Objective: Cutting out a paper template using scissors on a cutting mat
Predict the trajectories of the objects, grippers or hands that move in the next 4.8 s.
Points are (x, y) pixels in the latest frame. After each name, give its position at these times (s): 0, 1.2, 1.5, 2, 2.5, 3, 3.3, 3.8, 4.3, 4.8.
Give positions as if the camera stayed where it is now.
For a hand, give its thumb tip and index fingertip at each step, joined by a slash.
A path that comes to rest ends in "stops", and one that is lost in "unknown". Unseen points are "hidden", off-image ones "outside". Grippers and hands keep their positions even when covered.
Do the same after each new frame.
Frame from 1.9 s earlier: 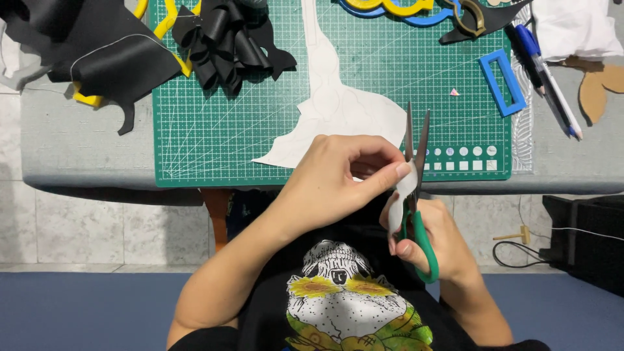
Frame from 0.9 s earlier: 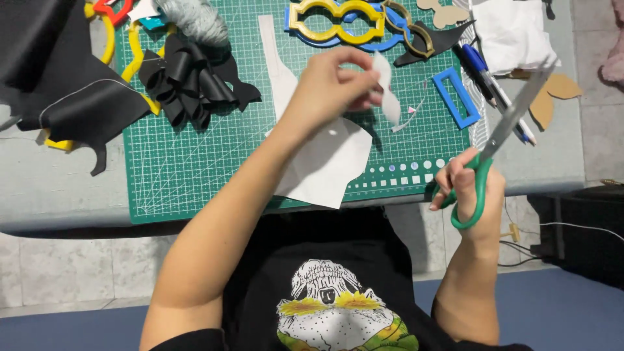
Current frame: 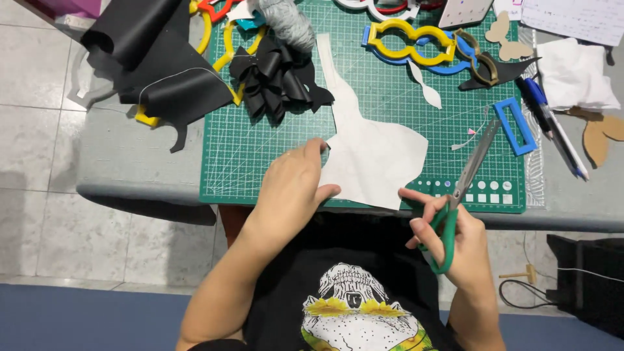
green-handled scissors: (456, 197) (487, 199) (484, 172) (419, 240) (434, 235) (451, 216) (454, 214) (470, 203) (522, 220) (494, 139)
large white template sheet: (371, 156) (368, 172) (363, 168) (383, 151) (410, 137) (409, 148) (412, 147) (423, 137) (426, 141) (411, 138)
left hand: (336, 190)/(321, 152) (399, 207)/(395, 202) (404, 187)/(388, 219) (430, 163)/(446, 163) (452, 148)/(465, 152) (465, 164)/(456, 207) (471, 161)/(462, 207) (510, 150)/(483, 175) (419, 199)/(395, 207) (404, 192)/(374, 198)
right hand: (414, 221)/(425, 229) (408, 216)/(442, 226) (419, 207)/(451, 211) (410, 279)/(394, 261) (426, 274)/(408, 261) (432, 253)/(418, 242) (434, 247)/(422, 242) (442, 225)/(438, 233) (489, 219)/(496, 217) (475, 158)/(486, 153)

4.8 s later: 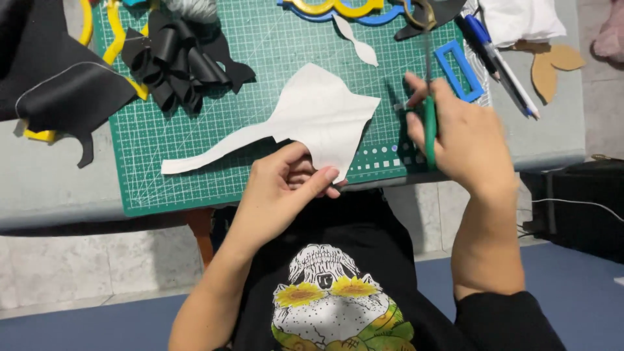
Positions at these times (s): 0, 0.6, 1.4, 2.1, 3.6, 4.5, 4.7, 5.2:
green-handled scissors: (429, 96) (411, 145) (354, 230) (349, 213) (351, 210) stops
large white template sheet: (317, 117) (313, 117) (299, 113) (311, 119) (312, 116) (315, 121) (319, 125) (317, 127)
thin pink and white scrap strip: (402, 103) (407, 109) (417, 121) stops
left hand: (335, 174)/(303, 186) (332, 178)/(326, 178) (326, 179)/(323, 190) (329, 183)/(323, 194) (336, 180)/(337, 186) (336, 182)/(328, 197) (337, 185)/(306, 208) (336, 188)/(302, 209)
right hand: (413, 120)/(425, 112) (357, 175)/(376, 170) (353, 279)/(356, 263) (339, 261)/(348, 249) (341, 255)/(343, 251) (343, 255)/(348, 251) (345, 256)/(346, 247) (345, 256)/(353, 254)

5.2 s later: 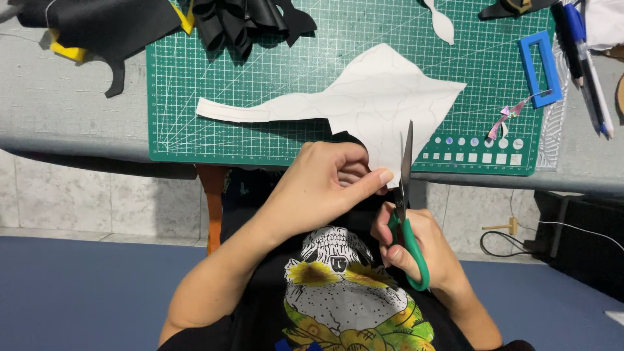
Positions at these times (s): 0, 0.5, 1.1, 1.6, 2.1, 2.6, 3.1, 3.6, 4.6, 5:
large white template sheet: (385, 102) (381, 105) (377, 104) (379, 108) (378, 103) (378, 106) (378, 107) (382, 109) (375, 116) (375, 116)
left hand: (390, 175)/(348, 191) (385, 174)/(358, 128) (389, 182)/(359, 129) (385, 178)/(361, 117) (388, 185)/(365, 130) (388, 192)/(373, 131) (387, 196)/(376, 134) (388, 195)/(371, 137) (382, 184)/(360, 160) (383, 185)/(360, 161)
right hand: (391, 251)/(387, 247) (387, 254)/(382, 247) (392, 256)/(385, 247) (393, 262)/(391, 252) (398, 263)/(395, 248) (410, 265)/(400, 246) (410, 264)/(412, 247) (407, 263)/(416, 247) (388, 258)/(383, 247) (385, 255)/(387, 249)

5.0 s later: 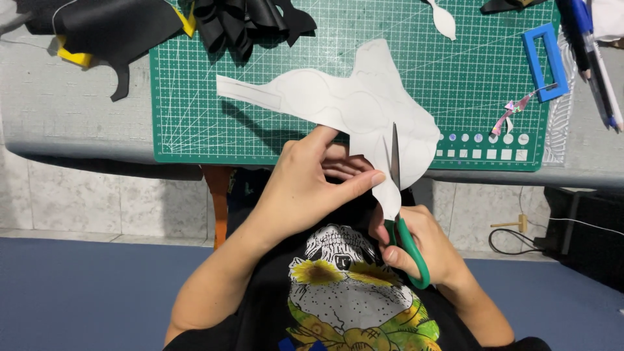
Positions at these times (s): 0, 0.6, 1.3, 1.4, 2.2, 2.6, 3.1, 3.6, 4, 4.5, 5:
large white template sheet: (372, 112) (382, 112) (384, 113) (383, 113) (386, 117) (383, 121) (384, 127) (382, 133) (381, 134) (384, 139) (384, 141)
left hand: (382, 180)/(359, 157) (385, 168)/(371, 153) (386, 171)/(377, 168) (386, 171)/(376, 170) (387, 176)/(374, 168) (384, 174)/(365, 152) (387, 180)/(370, 155) (381, 181)/(360, 147) (381, 182)/(366, 137) (380, 185)/(369, 125) (383, 183)/(381, 115)
right hand: (385, 251)/(388, 245) (386, 248)/(378, 243) (388, 247)/(380, 240) (388, 248)/(380, 242) (395, 251)/(383, 243) (388, 249)/(385, 246) (404, 254)/(388, 244) (398, 257)/(394, 250) (406, 258)/(396, 248) (408, 260)/(406, 251) (414, 262)/(403, 245)

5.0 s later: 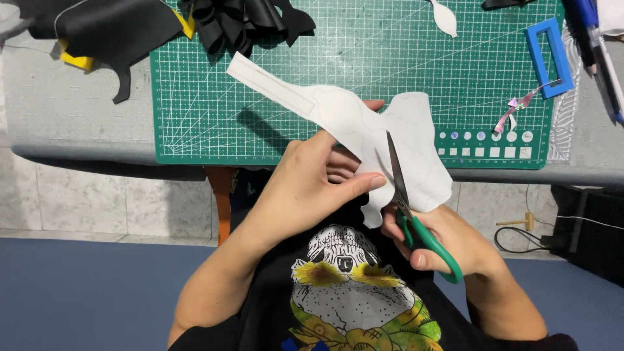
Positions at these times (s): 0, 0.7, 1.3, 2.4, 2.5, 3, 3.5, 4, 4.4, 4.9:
green-handled scissors: (407, 208) (407, 208) (407, 205) (391, 214) (397, 230) (394, 218) (413, 226) (400, 205) stops
large white template sheet: (385, 138) (387, 143) (390, 138) (386, 123) (382, 123) (382, 126) (375, 121) (407, 152) (409, 141) (407, 144)
flat black bow-shaped cutout: (295, 19) (295, 19) (295, 19) (295, 19) (295, 19) (295, 19) (295, 19) outside stops
left hand: (384, 181)/(382, 112) (383, 183)/(381, 110) (387, 177)/(378, 113) (364, 153)/(362, 156) (354, 147)/(357, 148) (349, 151)/(340, 148) (340, 141)/(334, 135) (361, 160)/(359, 165) (356, 160)/(354, 169) (357, 161)/(357, 170)
right hand: (416, 260)/(406, 244) (415, 259)/(401, 236) (402, 254)/(391, 244) (393, 262)/(383, 256) (395, 277)/(398, 274) (408, 267)/(406, 262) (429, 279)/(424, 273) (405, 255)/(405, 252) (404, 250)/(400, 249) (394, 255)/(406, 253)

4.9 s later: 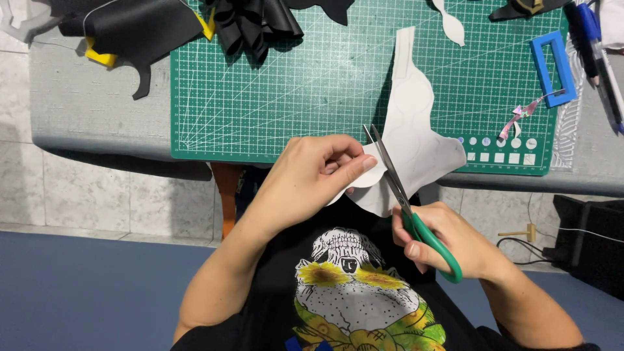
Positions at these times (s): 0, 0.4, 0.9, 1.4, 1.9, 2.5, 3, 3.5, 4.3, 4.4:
green-handled scissors: (406, 205) (410, 188) (393, 192) (415, 231) (411, 202) (412, 201) (410, 199) (404, 198) stops
large white template sheet: (414, 144) (447, 124) (438, 158) (423, 152) (423, 154) (423, 155) (420, 154) (416, 148) stops
left hand: (366, 160)/(365, 169) (388, 186)/(394, 167) (385, 153)/(381, 149) (412, 172)/(402, 165) (399, 161)/(388, 166) stops
right hand: (400, 253)/(410, 252) (387, 244)/(391, 238) (359, 241)/(369, 226) (416, 291)/(390, 264) (399, 252)/(393, 240) (397, 252)/(395, 235) (394, 245)/(395, 236) (395, 244)/(383, 232) (392, 241)/(387, 237) (392, 240)/(386, 238)

